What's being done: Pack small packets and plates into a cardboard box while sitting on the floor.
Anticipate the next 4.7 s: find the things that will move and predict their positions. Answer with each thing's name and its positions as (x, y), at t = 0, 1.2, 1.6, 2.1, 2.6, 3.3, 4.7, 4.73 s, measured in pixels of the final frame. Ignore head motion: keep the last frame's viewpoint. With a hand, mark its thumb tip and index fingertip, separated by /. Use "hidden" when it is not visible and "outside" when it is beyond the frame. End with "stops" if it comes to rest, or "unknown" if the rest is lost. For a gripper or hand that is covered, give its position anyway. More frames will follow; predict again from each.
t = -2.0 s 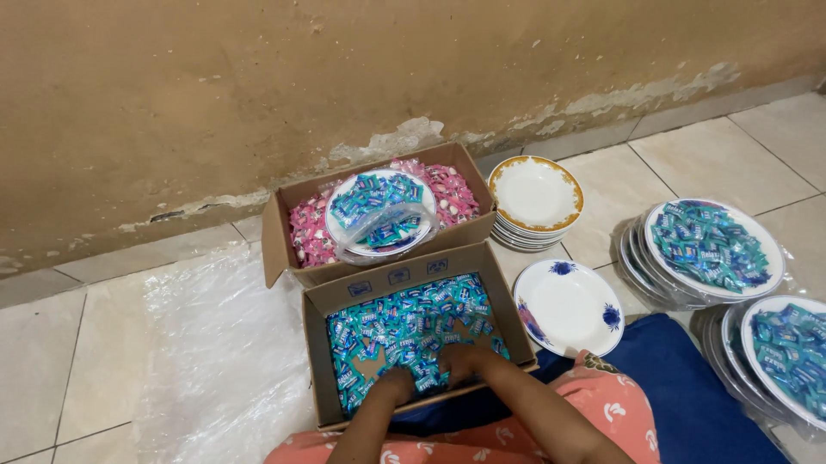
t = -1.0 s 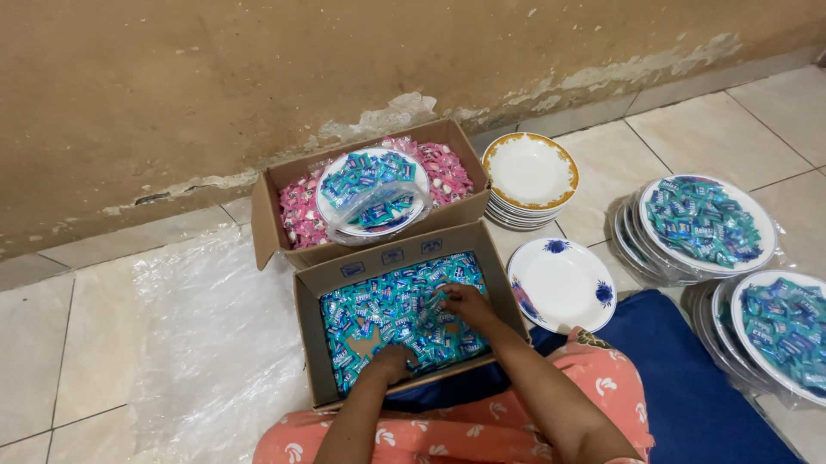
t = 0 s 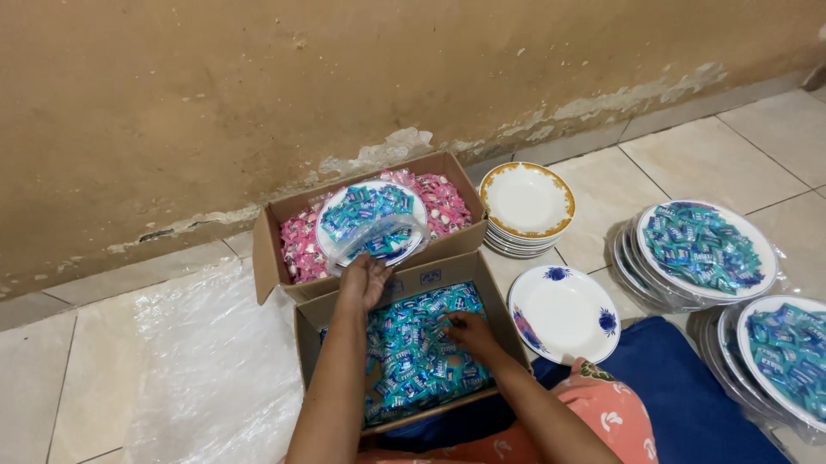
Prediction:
left hand: (368, 256)/(374, 252) (402, 410)/(407, 411) (412, 393)/(418, 388) (396, 358)/(394, 340) (407, 371)/(406, 360) (405, 369)/(400, 353) (419, 291)/(403, 258) (420, 287)/(402, 255)
right hand: (442, 328)/(443, 320) (434, 396)/(425, 379) (435, 379)/(427, 372) (438, 334)/(444, 309) (458, 306)/(466, 310) (389, 287)/(383, 256) (446, 398)/(433, 381) (447, 398)/(433, 382)

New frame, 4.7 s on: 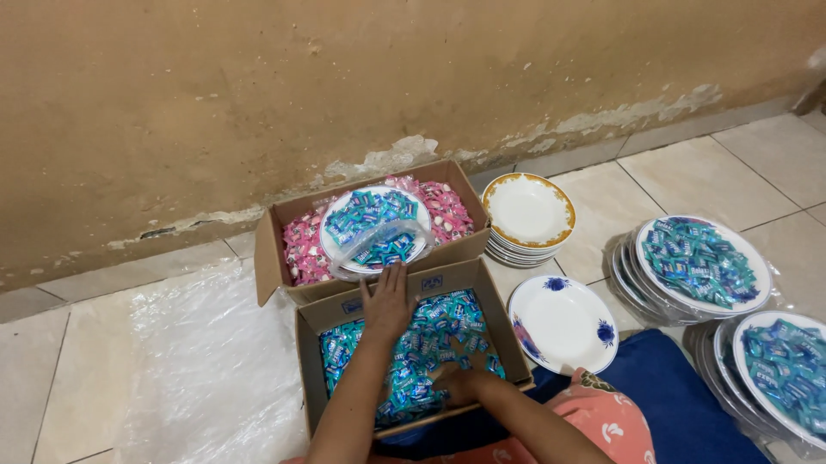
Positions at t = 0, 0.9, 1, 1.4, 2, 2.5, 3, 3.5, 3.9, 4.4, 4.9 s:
small teal candy packet: hidden hidden hidden hidden hidden hidden (367, 370) (368, 360) (373, 266) hidden hidden
left hand: (420, 295)/(404, 262) (406, 412)/(417, 407) (401, 410)/(414, 410) (380, 385)/(388, 382) (370, 367)/(365, 353) (365, 361)/(358, 357) (369, 362)/(363, 360) (373, 352)/(371, 350) (370, 266)/(369, 264) (367, 288)/(361, 272) (400, 416)/(403, 403)
right hand: (444, 407)/(430, 390) (445, 405)/(436, 403) (441, 407)/(433, 405) (436, 398)/(443, 394) (441, 409)/(439, 401) (439, 387)/(436, 378) (419, 262)/(418, 261) (419, 253)/(416, 239) (439, 316)/(434, 307) (434, 382)/(421, 354) (443, 416)/(432, 413)

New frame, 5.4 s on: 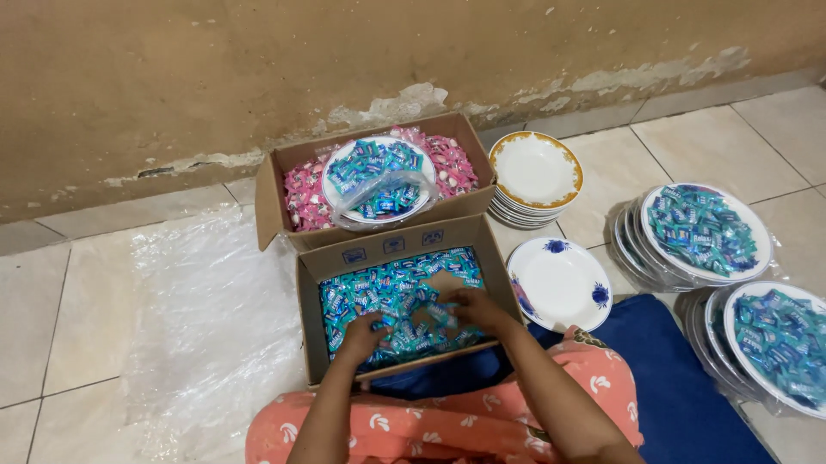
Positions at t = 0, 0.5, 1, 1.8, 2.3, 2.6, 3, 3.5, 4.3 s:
small teal candy packet: hidden (463, 288) (408, 216) (395, 199) hidden hidden hidden hidden hidden
small bunch of teal candy packets: hidden hidden hidden (379, 317) (389, 248) (390, 212) hidden hidden hidden
left hand: (393, 333)/(388, 322) (370, 310)/(361, 311) (379, 324)/(368, 310) (389, 320)/(381, 309) (395, 249)/(387, 244) (392, 201)/(382, 204) (390, 291)/(383, 276) (404, 353)/(414, 343) (385, 319)/(368, 292)
right hand: (449, 311)/(444, 298) (460, 288)/(465, 287) (415, 211)/(417, 212) (375, 217)/(383, 196) (418, 248)/(414, 231) (456, 282)/(448, 272) (456, 313)/(453, 297) (429, 353)/(419, 345) (439, 298)/(443, 278)

